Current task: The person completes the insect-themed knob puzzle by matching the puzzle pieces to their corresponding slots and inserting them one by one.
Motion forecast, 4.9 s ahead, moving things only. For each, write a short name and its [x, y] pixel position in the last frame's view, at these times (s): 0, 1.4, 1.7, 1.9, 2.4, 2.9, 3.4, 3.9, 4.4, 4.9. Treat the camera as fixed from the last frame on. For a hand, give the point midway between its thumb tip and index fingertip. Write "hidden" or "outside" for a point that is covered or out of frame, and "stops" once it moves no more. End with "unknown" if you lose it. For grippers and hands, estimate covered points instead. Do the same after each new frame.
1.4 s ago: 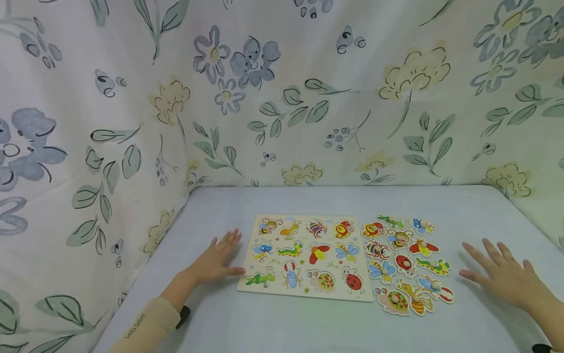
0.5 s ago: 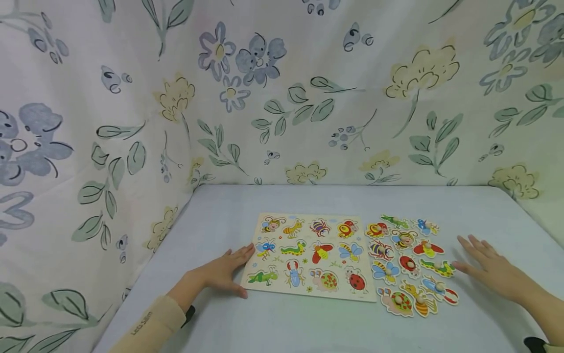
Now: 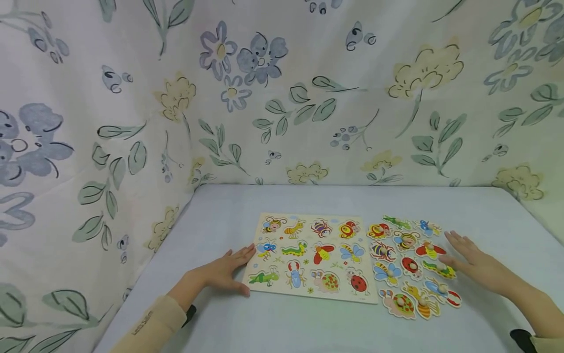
blue-winged bee puzzle piece: [406, 239] [406, 239] [406, 239] [406, 239] [400, 241] [401, 240] [400, 238] [387, 238] [376, 239] [364, 240]
right hand: [446, 244] [405, 236] [405, 239] [405, 241] [404, 241] [404, 241] [401, 238] [387, 238] [376, 238] [364, 239]

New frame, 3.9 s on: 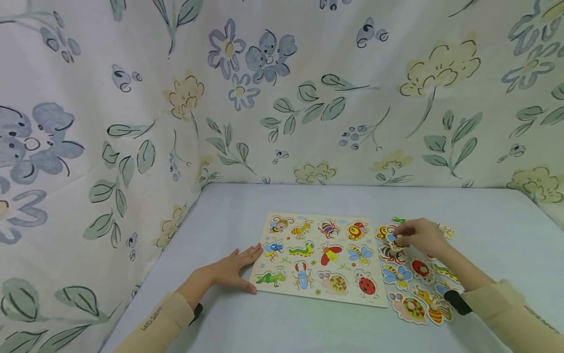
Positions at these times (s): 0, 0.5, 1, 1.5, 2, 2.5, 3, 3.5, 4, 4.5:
blue-winged bee puzzle piece: [397, 240] [385, 241] [373, 241] [364, 243] [352, 241] [341, 241] [334, 240] [326, 239] [319, 239] [310, 236]
right hand: [397, 240] [385, 240] [373, 241] [363, 243] [350, 240] [339, 239] [331, 239] [323, 239] [316, 238] [309, 235]

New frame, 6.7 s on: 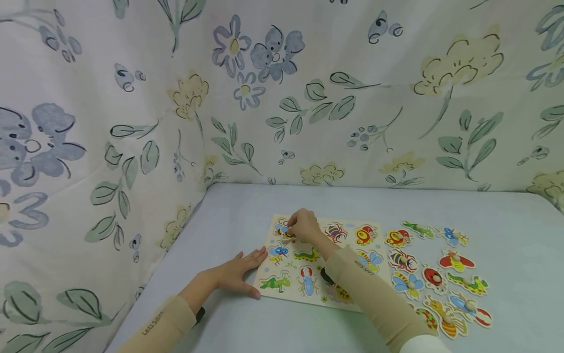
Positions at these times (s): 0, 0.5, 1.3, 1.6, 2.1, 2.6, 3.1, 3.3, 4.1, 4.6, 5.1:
right hand: [287, 231] [283, 230] [279, 228] [280, 228] [280, 229] [281, 225] [281, 221] [284, 223] [312, 233] [334, 244] [356, 259]

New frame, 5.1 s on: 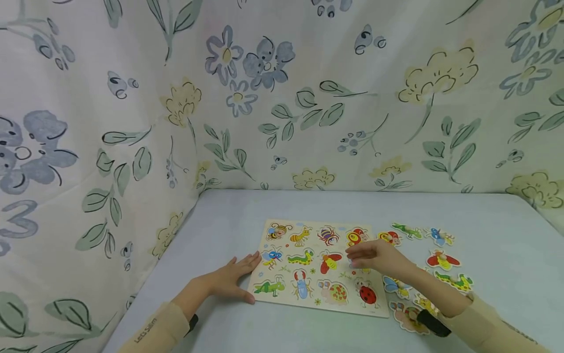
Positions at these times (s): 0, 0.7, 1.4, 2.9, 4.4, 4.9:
yellow-orange striped ant puzzle piece: [437, 316] [437, 316] [437, 316] [438, 320] [401, 283] [394, 267]
right hand: [348, 260] [391, 284] [427, 312] [436, 323] [397, 283] [390, 267]

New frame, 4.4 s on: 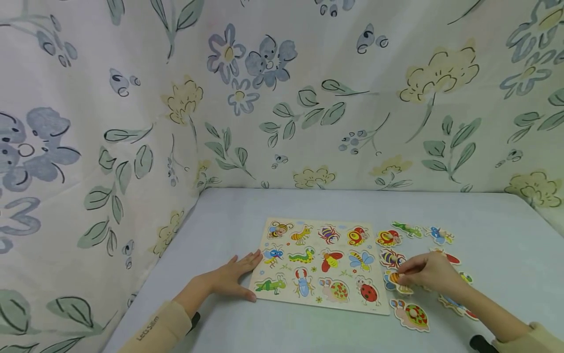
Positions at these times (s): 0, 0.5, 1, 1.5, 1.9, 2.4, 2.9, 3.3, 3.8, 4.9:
yellow-orange striped ant puzzle piece: [402, 281] [395, 265] [383, 257] [373, 250] [362, 250] [347, 250] [334, 248] [326, 249] [319, 249] [308, 240]
right hand: [398, 281] [391, 266] [379, 255] [369, 249] [358, 250] [344, 249] [330, 247] [323, 247] [316, 247] [305, 239]

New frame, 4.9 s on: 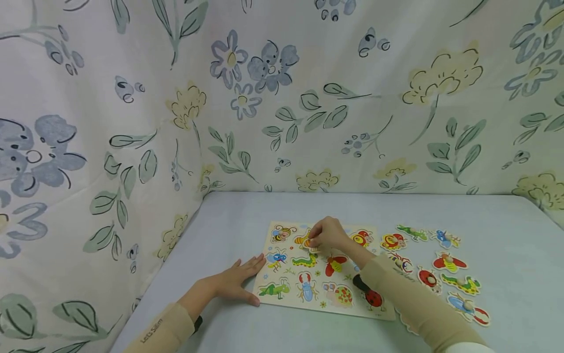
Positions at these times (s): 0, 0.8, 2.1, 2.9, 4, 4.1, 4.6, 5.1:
right hand: [309, 243] [303, 237] [299, 240] [299, 240] [301, 235] [302, 234] [316, 233] [335, 237]

